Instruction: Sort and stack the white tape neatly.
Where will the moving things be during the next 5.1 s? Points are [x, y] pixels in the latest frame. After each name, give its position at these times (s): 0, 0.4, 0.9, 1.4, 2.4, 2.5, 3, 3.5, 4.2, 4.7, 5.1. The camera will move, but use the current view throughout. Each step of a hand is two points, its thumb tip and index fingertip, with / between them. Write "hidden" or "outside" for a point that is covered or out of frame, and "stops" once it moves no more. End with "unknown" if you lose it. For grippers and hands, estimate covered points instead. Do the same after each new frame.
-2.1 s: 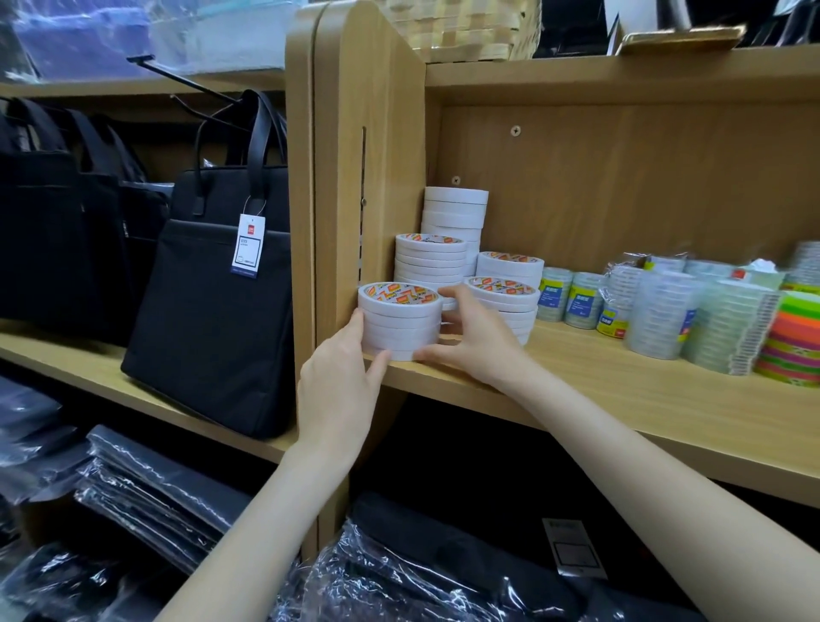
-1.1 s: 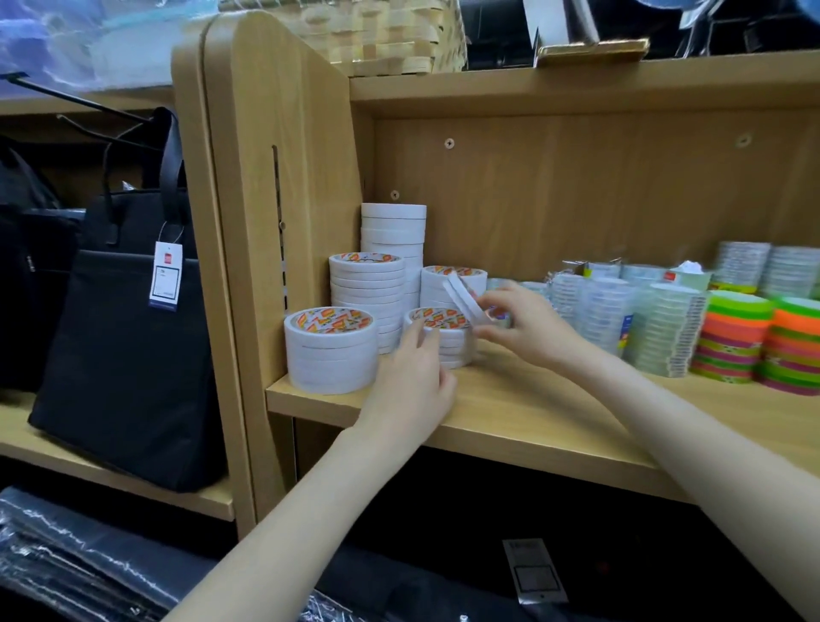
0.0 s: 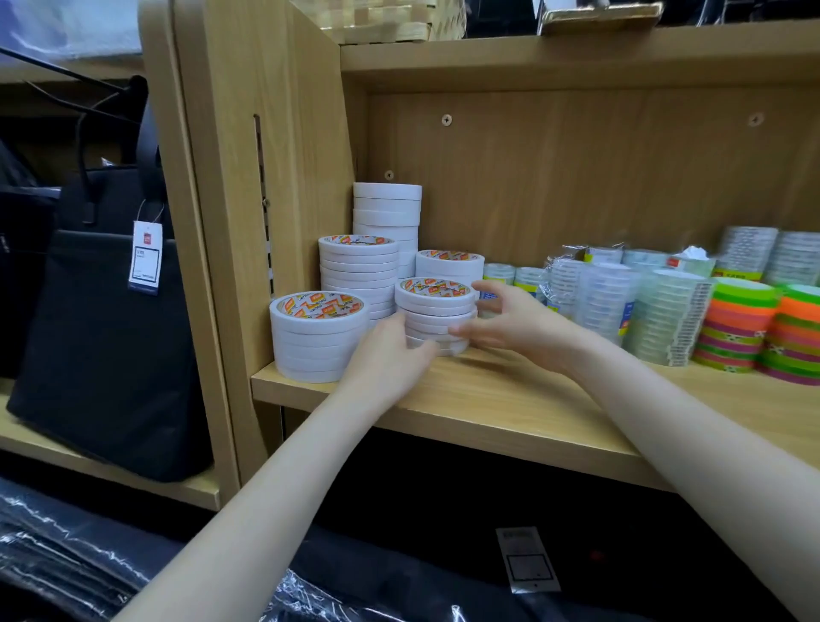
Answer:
small stack of thin white tape rolls: [436, 328] [433, 327] [432, 322] [432, 322] [443, 314] [440, 313] [429, 312] [452, 288] [356, 220] stops
pair of thin white tape rolls: [436, 295] [434, 293] [434, 292] [434, 292] [445, 279] [443, 280] [431, 279] [455, 249] [354, 184] stops
thin white tape roll: [357, 242] [357, 242] [357, 242] [421, 209] [418, 345] [418, 345] [426, 345] [444, 322] [355, 255] stops
left hand: [428, 339]/[426, 332] [438, 351]/[423, 339] [353, 269]/[365, 247] [333, 272]/[341, 252] [349, 284]/[350, 263] [349, 282]/[350, 263] [327, 282]/[332, 262] [333, 288]/[331, 269] [341, 280]/[332, 252] [349, 244]/[328, 164] [341, 258]/[326, 178]
right hand: [442, 331]/[466, 287] [441, 335]/[447, 302] [401, 236]/[411, 216] [444, 228]/[443, 225] [431, 346]/[468, 253] [428, 349]/[475, 246] [413, 352]/[466, 246] [429, 325]/[478, 229] [328, 249]/[403, 169] [381, 203]/[384, 167] [360, 233]/[383, 167]

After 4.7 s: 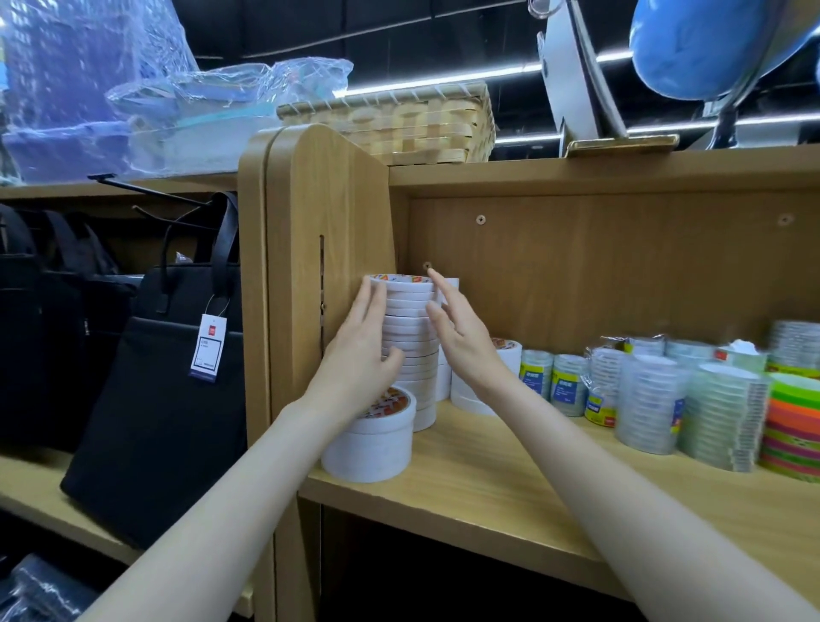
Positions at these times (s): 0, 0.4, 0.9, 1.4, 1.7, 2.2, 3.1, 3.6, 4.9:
short stack of white tape rolls: [372, 437] [372, 437] [372, 437] [372, 437] [372, 437] [377, 432] [461, 426] [473, 411] [475, 413]
left hand: [395, 342]/[379, 271] [387, 355]/[376, 281] [383, 344]/[380, 273] [382, 354]/[377, 280] [379, 371]/[376, 311] [401, 436]/[399, 406] [455, 421]/[429, 392] [443, 412]/[436, 389] [406, 389]/[371, 326]
right hand: [425, 303]/[427, 269] [405, 330]/[426, 269] [405, 285]/[414, 269] [398, 311]/[436, 264] [406, 339]/[451, 276] [464, 408]/[449, 388] [478, 412]/[482, 379] [472, 411]/[498, 385] [388, 350]/[419, 304]

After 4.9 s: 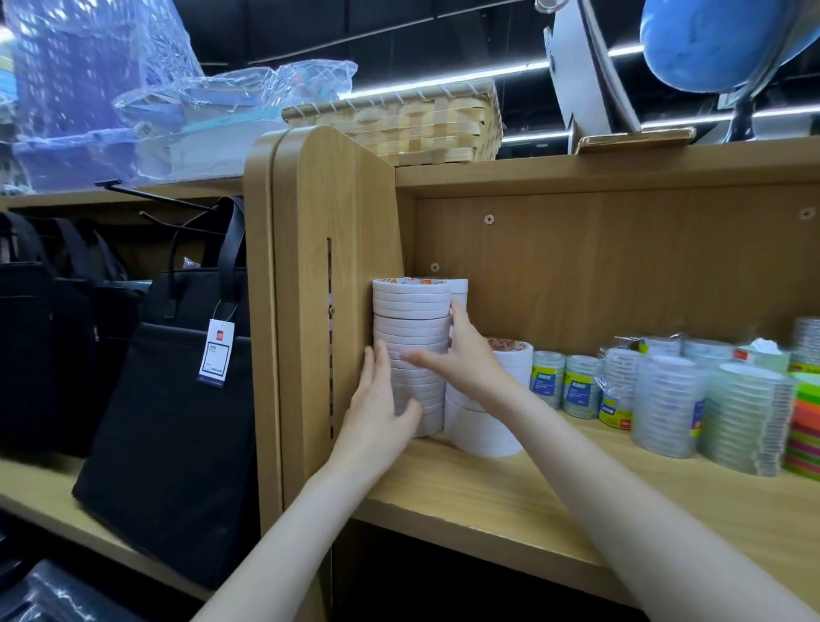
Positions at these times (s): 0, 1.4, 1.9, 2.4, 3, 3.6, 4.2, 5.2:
wide white tape roll: [507, 354] [507, 354] [504, 351] [523, 301] [446, 265] [438, 266] [441, 274] [441, 274]
pair of white tape rolls: [518, 378] [518, 378] [518, 378] [518, 378] [518, 378] [518, 378] [502, 364] [455, 231]
left hand: [416, 392]/[379, 329] [430, 345]/[424, 279] [431, 346]/[426, 283] [428, 370]/[421, 304] [427, 372]/[421, 306] [428, 371]/[420, 305] [423, 372]/[407, 309] [419, 326]/[405, 272]
right hand: [397, 353]/[427, 305] [443, 312]/[449, 282] [517, 377]/[500, 348] [522, 324]/[528, 312] [458, 257]/[476, 239] [445, 273]/[465, 252] [515, 387]/[511, 390] [454, 248]/[468, 208]

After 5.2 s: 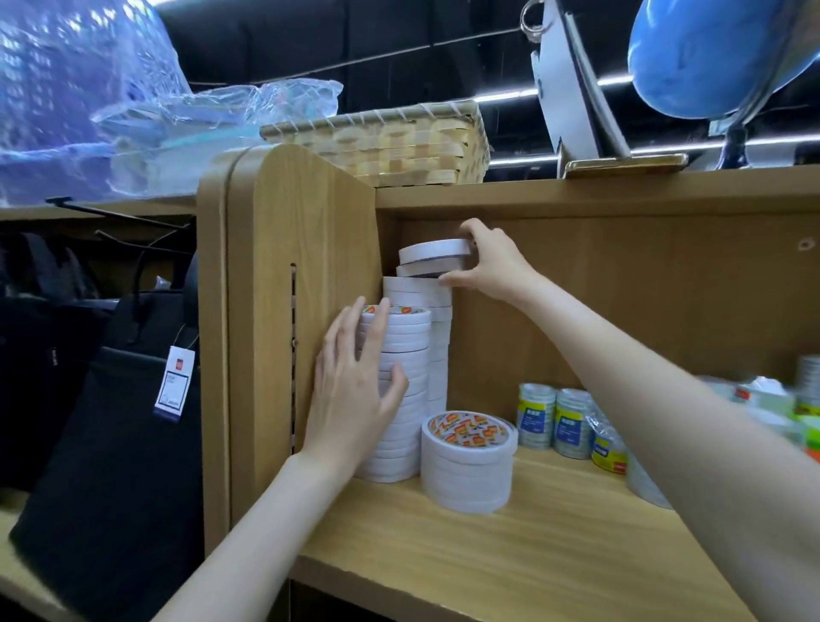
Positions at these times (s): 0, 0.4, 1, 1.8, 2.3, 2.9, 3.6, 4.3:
short stack of white tape rolls: [468, 462] [468, 462] [468, 462] [468, 462] [468, 462] [465, 465] [475, 425] [477, 423]
pair of white tape rolls: [433, 258] [413, 269] stops
white tape roll: hidden hidden hidden [492, 275] [414, 245] stops
left hand: [394, 360]/[380, 300] [392, 361]/[378, 299] [390, 389]/[372, 322] [451, 453]/[443, 409] [383, 401]/[389, 341] [375, 420]/[383, 352] [378, 457]/[366, 375] [376, 457]/[362, 375]
right hand: [436, 274]/[453, 231] [426, 260]/[448, 252] [482, 306]/[486, 297] [513, 292]/[512, 290] [424, 245]/[452, 238] [468, 454]/[463, 397] [476, 434]/[495, 398] [478, 430]/[490, 402]

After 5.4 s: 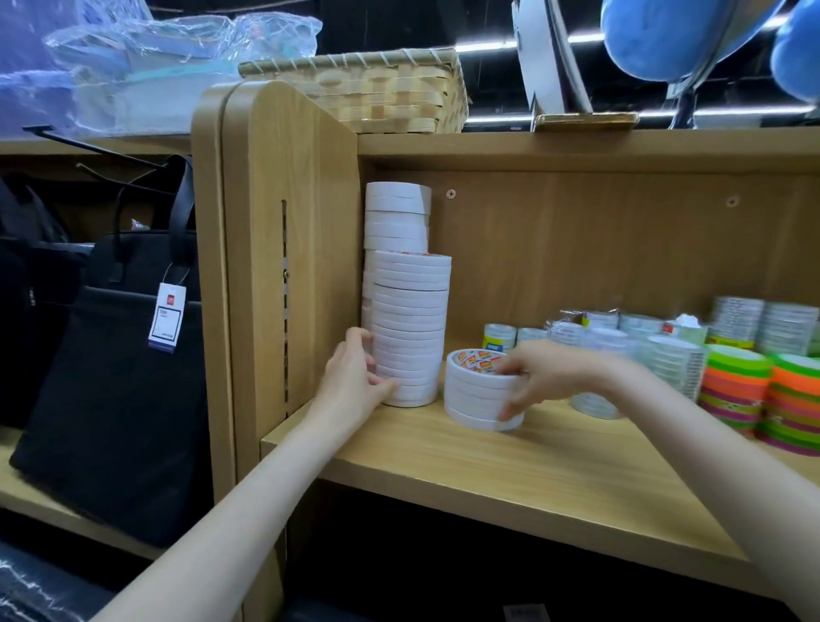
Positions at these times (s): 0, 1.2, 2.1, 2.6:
short stack of white tape rolls: [483, 389] [371, 367] stops
small stack of thin white tape rolls: [410, 292] [460, 285] stops
pair of thin white tape rolls: [413, 263] [460, 261] stops
medium stack of thin white tape rolls: [407, 367] [454, 347] stops
left hand: [399, 377]/[374, 334] [351, 339]/[347, 309] [369, 309]/[370, 280] [401, 309]/[381, 265]
right hand: [494, 415]/[507, 401] [372, 385]/[387, 326] [416, 294]/[405, 263] [453, 289]/[491, 253]

